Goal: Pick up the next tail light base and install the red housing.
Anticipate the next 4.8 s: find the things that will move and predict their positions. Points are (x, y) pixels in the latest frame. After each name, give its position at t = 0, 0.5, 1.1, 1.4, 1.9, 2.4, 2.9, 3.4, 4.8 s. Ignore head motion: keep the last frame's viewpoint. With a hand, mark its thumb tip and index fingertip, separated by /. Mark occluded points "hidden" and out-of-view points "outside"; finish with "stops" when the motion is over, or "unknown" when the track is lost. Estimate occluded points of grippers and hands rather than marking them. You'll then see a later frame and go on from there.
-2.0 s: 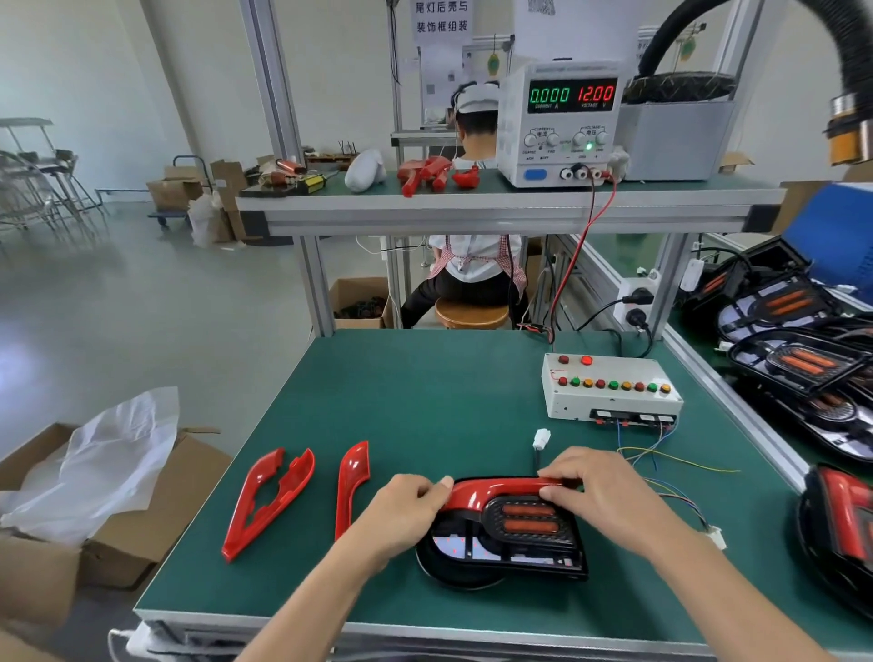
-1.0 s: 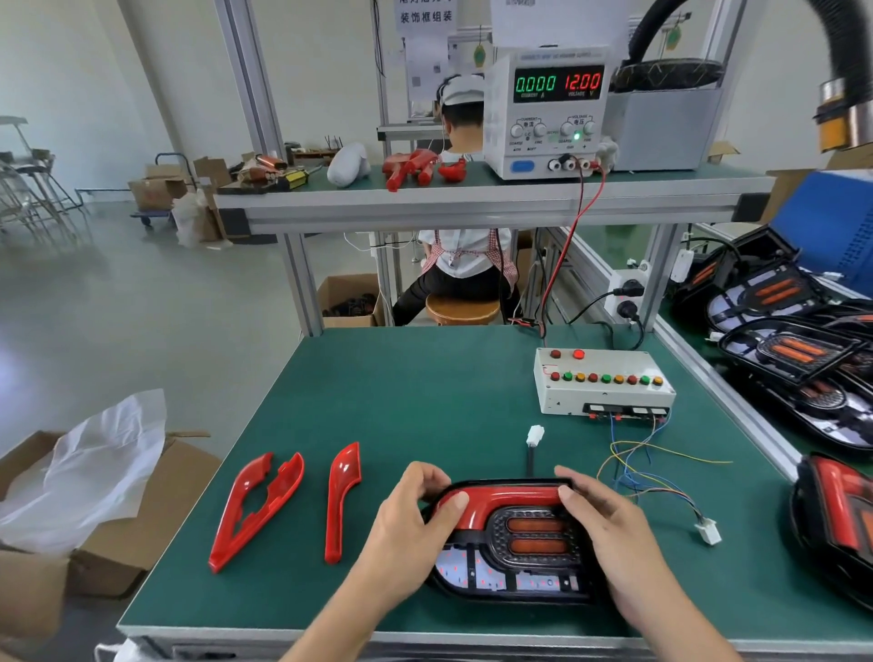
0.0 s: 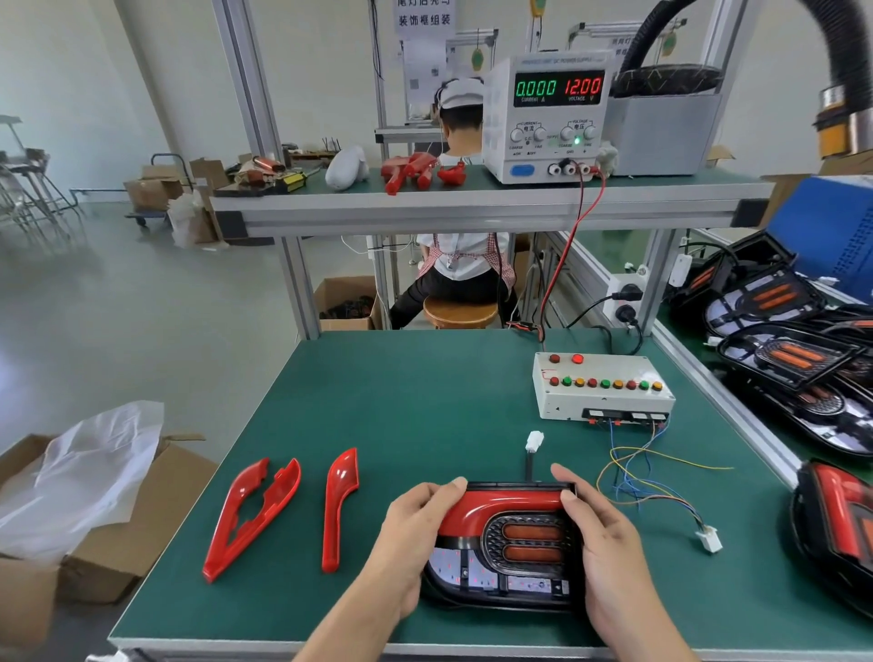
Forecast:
black tail light base: (503, 545) (506, 544) (508, 538) (511, 536) (507, 537) (502, 535) (490, 536) (487, 542) (504, 507)
curved red housing piece: (267, 506) (267, 506) (267, 506) (267, 506) (267, 506) (267, 506) (267, 506) (267, 506) (292, 480)
curved red housing piece: (233, 504) (233, 504) (233, 504) (233, 504) (233, 504) (233, 504) (233, 504) (233, 504) (240, 483)
left hand: (468, 481)/(467, 508) (464, 472)/(444, 520) (455, 486)/(478, 494) (458, 488)/(479, 492) (447, 493)/(474, 494) (440, 501)/(453, 500) (443, 496)/(445, 492) (428, 495)/(453, 495) (284, 495)/(278, 496)
right hand: (556, 497)/(547, 470) (558, 494)/(550, 469) (563, 494)/(552, 473) (567, 493)/(556, 471) (563, 491)/(553, 470) (559, 496)/(549, 475) (550, 508)/(541, 495) (551, 530)/(542, 516) (529, 544)/(539, 534)

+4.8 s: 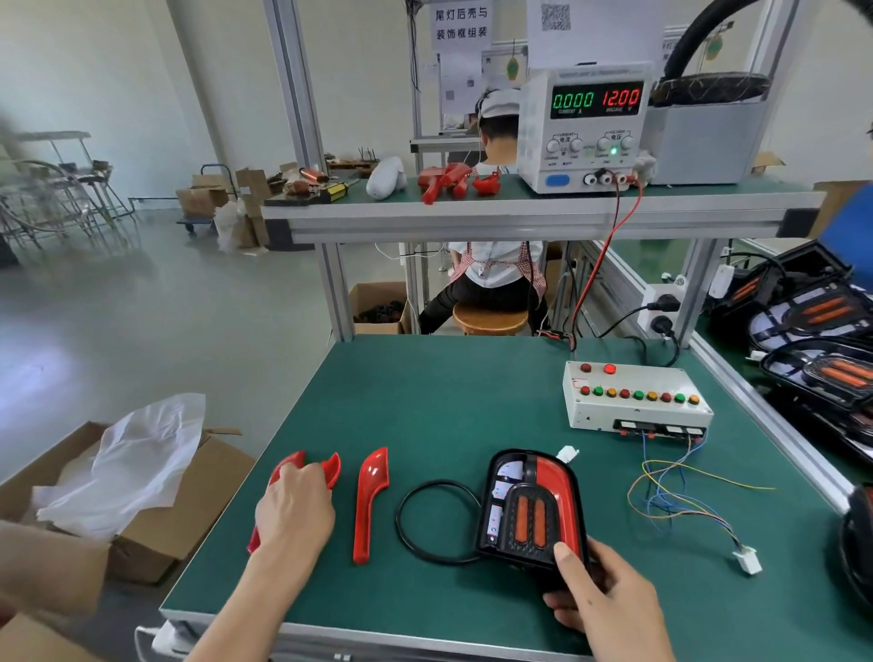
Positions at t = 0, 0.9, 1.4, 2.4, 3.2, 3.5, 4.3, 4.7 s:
black tail light base: (532, 512) (531, 510) (536, 513) (534, 514) (525, 466) (526, 474) stops
curved red housing piece: (327, 474) (480, 460) (506, 475) (506, 492) (489, 455) (488, 464) stops
curved red housing piece: (280, 474) (306, 502) stops
left hand: (319, 488)/(313, 488) (484, 426)/(477, 447) (513, 448)/(491, 475) (501, 465)/(489, 439) (496, 448)/(467, 420) (504, 467)/(467, 431) (442, 434)/(448, 438) (448, 433)/(449, 430)
right hand: (556, 551)/(567, 541) (558, 550)/(567, 532) (558, 549)/(564, 533) (565, 550)/(558, 533) (528, 519)/(518, 526) (517, 529)/(514, 525) (509, 539)/(514, 529) (507, 536)/(514, 525)

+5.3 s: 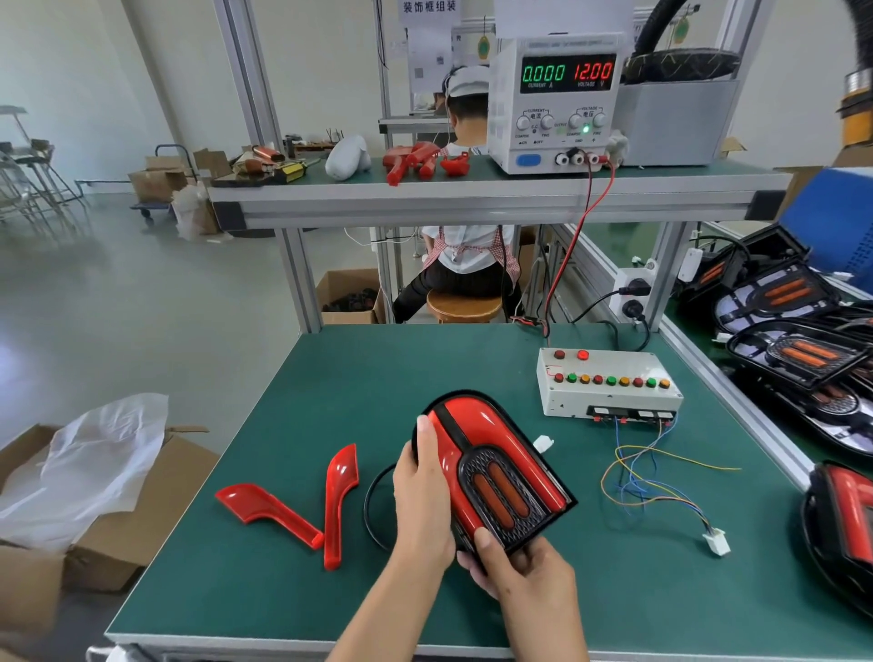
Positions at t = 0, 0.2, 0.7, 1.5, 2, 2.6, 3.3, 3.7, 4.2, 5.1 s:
black tail light base: (491, 471) (482, 468) (495, 496) (499, 498) (499, 496) (496, 496) (517, 507) (519, 507) (525, 508) (428, 435)
curved red housing piece: (450, 471) (445, 468) (463, 487) (469, 490) (468, 487) (466, 481) (485, 482) (487, 482) (492, 484) (402, 431)
left hand: (425, 416)/(452, 431) (423, 412)/(443, 420) (449, 428)/(462, 447) (464, 434)/(476, 451) (464, 453)/(472, 448) (463, 484)/(470, 501) (474, 502)/(491, 491) (475, 507)/(489, 483) (476, 528)/(476, 474) (394, 447)/(423, 450)
right hand: (475, 539)/(483, 533) (467, 535)/(474, 551) (476, 408)/(481, 386) (465, 436)/(463, 427) (472, 419)/(474, 419) (475, 427)/(471, 417) (508, 446)/(516, 428) (510, 442)/(517, 430) (513, 441)/(520, 430) (520, 456)/(541, 472)

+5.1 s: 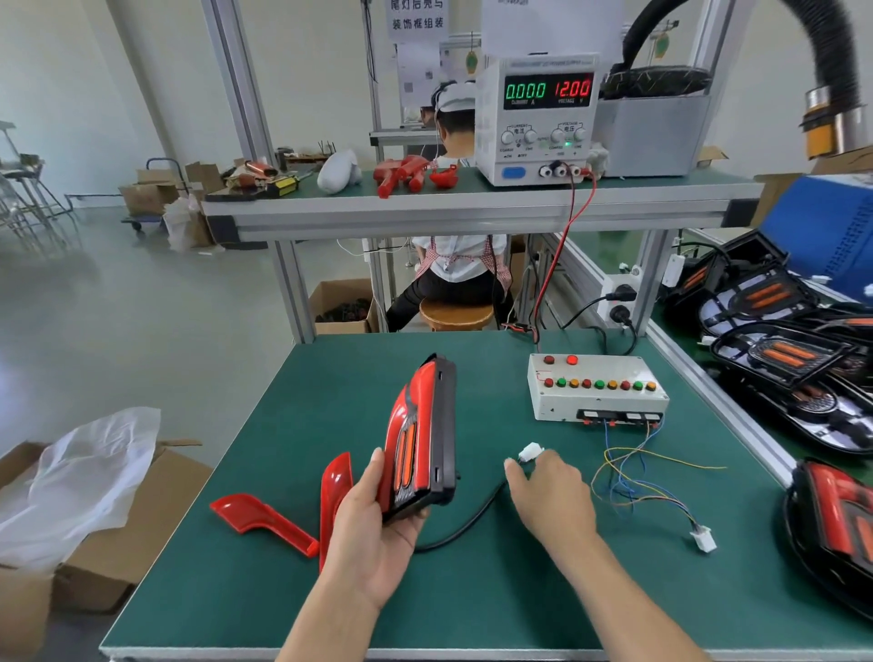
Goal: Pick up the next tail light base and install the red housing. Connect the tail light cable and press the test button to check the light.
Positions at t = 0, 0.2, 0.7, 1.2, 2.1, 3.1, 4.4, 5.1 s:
black tail light base: (420, 440) (425, 437) (473, 445) (500, 484) stops
curved red housing piece: (396, 437) (398, 430) (439, 436) (469, 469) (460, 481) stops
black tail light cable with white plug: (529, 453) (523, 444) (642, 448) (775, 517) (779, 524) (749, 522) (690, 505) (684, 495)
white tester connector with colored wires: (703, 538) (703, 538) (703, 538) (703, 538) (703, 538) (682, 508) (661, 499) (668, 490)
left hand: (388, 453)/(416, 455) (389, 451)/(419, 451) (438, 442)/(457, 456) (463, 469)/(474, 499) (622, 491)/(624, 506) (657, 495)/(679, 516) (653, 487)/(664, 501) (667, 490)/(681, 508)
right hand: (512, 459)/(532, 475) (517, 448)/(538, 453) (626, 465)/(610, 461) (736, 523)/(725, 538) (744, 533)/(725, 571) (732, 532)/(701, 560) (658, 510)/(639, 554) (653, 508)/(623, 525)

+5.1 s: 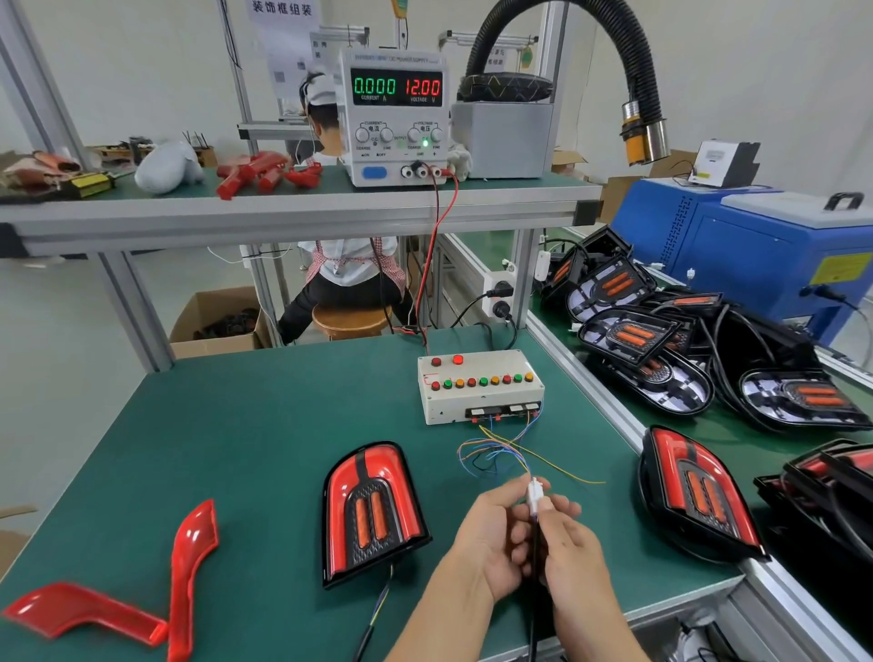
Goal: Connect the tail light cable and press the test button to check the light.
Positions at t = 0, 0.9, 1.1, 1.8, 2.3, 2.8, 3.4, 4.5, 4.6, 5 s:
black tail light base: (372, 512) (372, 512) (372, 512) (372, 512) (373, 509) (445, 450) (466, 456) (496, 442) stops
curved red housing piece: (338, 513) (338, 513) (338, 513) (338, 513) (341, 503) (416, 442) (438, 445) (468, 429) stops
black tail light cable with white plug: (536, 502) (543, 508) (540, 510) (593, 548) stops
white tester connector with colored wires: (535, 487) (540, 492) (539, 494) (589, 533) stops
left hand: (540, 482)/(553, 497) (543, 487)/(556, 504) (544, 487)/(558, 507) (450, 517)/(455, 536) (328, 505)/(326, 542) (391, 454)/(405, 445) (388, 428)/(408, 420) (422, 415)/(444, 383) stops
right hand: (532, 499)/(506, 523) (539, 501)/(510, 520) (539, 505)/(507, 520) (567, 510)/(572, 493) (409, 491)/(431, 531) (486, 474)/(473, 470) (506, 485)/(496, 474) (535, 474)/(528, 459) stops

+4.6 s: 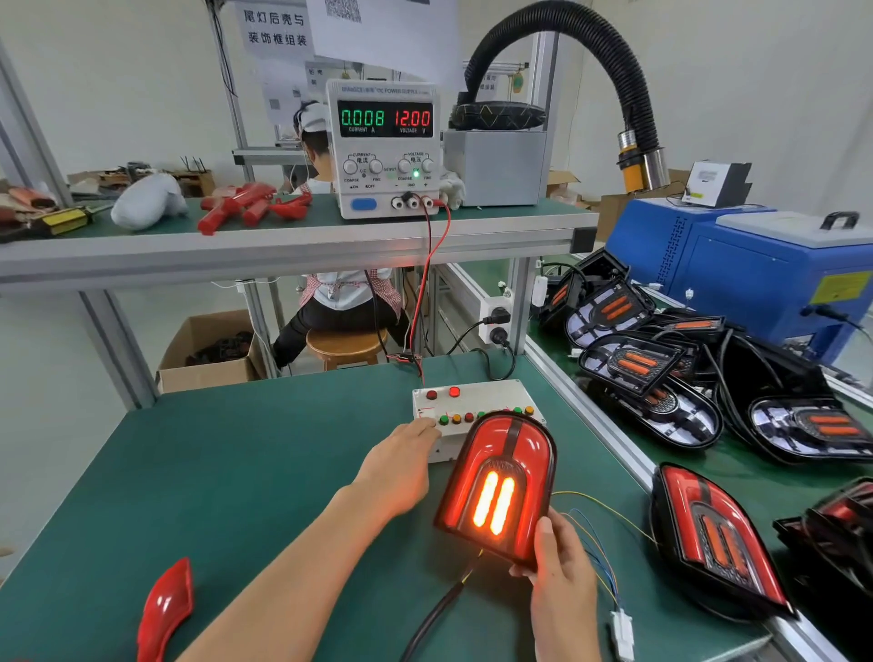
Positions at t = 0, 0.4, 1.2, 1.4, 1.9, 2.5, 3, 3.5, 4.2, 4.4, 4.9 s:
left hand: (417, 456)/(440, 422) (420, 455)/(442, 419) (424, 456)/(445, 415) (429, 455)/(455, 409) (431, 452)/(458, 409) (426, 452)/(461, 407) (427, 451)/(461, 406) (460, 436)/(483, 403) (478, 436)/(520, 404) (486, 428)/(521, 404) (487, 431)/(521, 406)
right hand: (539, 524)/(530, 505) (541, 523)/(530, 506) (543, 523)/(531, 507) (541, 523)/(530, 507) (543, 522)/(531, 507) (546, 524)/(534, 507) (545, 523)/(532, 506) (555, 527)/(541, 516) stops

